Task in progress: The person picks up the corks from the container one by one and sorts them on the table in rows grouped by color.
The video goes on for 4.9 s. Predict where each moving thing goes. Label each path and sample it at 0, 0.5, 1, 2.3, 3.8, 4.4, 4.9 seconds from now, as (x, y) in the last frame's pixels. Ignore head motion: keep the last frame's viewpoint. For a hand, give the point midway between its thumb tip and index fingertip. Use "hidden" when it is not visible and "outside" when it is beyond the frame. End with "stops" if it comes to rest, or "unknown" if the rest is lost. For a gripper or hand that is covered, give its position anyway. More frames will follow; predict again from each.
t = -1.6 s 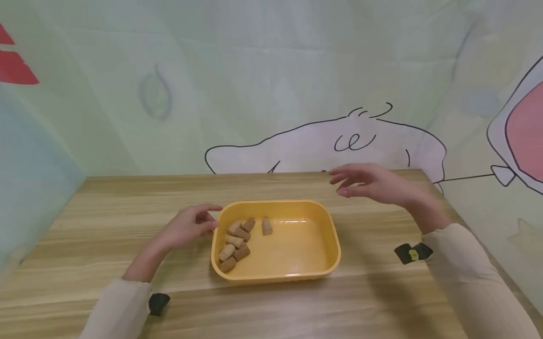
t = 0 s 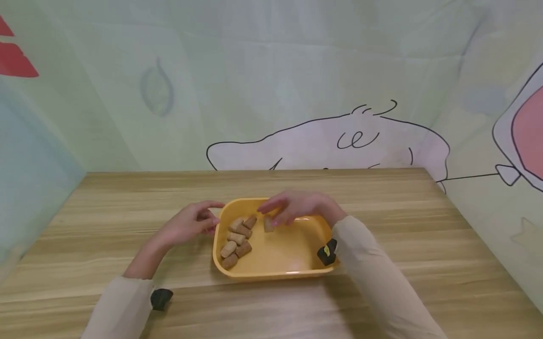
light tan cork: (268, 225) (265, 228) (270, 230) (270, 212) (353, 210) stops
right hand: (255, 218) (254, 225) (256, 227) (258, 211) (342, 207) (342, 206) (348, 187)

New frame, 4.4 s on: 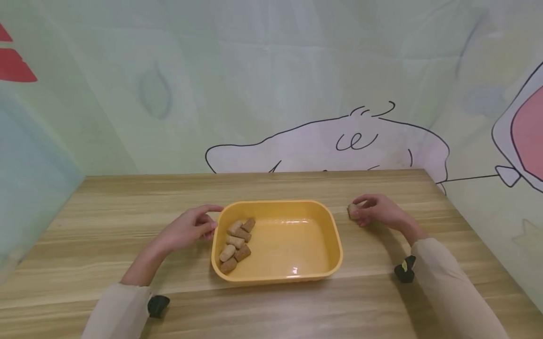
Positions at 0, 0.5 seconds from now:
right hand: (342, 208) (346, 188)

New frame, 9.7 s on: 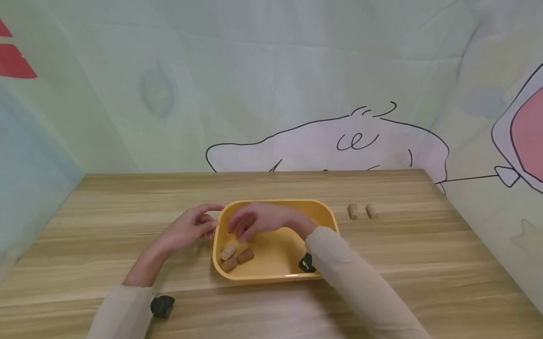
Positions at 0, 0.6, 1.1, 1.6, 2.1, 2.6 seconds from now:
light tan cork: (227, 252) (229, 252) (232, 253) (232, 245) (247, 211) (303, 188)
right hand: (226, 235) (221, 248) (223, 250) (223, 245) (237, 210) (291, 185)

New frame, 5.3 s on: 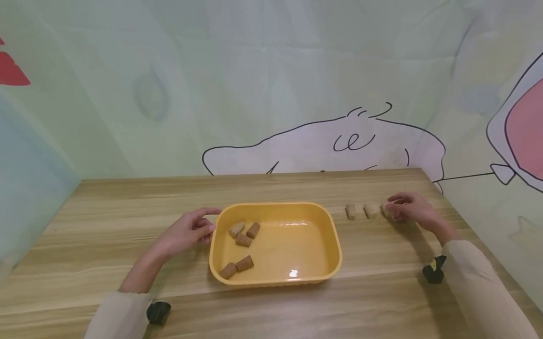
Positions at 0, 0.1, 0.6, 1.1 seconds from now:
right hand: (376, 202) (378, 200) (377, 184) (357, 172)

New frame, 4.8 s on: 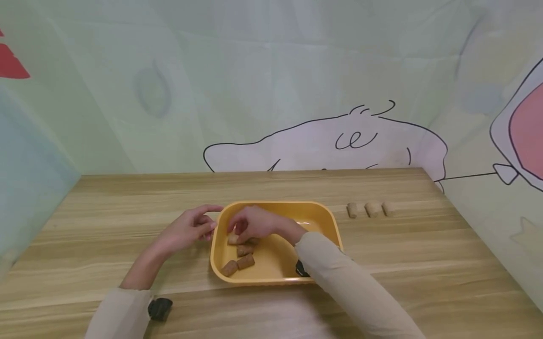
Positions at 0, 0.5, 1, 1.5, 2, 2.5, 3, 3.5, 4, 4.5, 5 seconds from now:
light tan cork: (234, 239) (238, 233) (263, 199) (329, 189) (390, 194) (406, 208) stops
right hand: (225, 236) (227, 229) (253, 197) (317, 185) (376, 189) (395, 202) stops

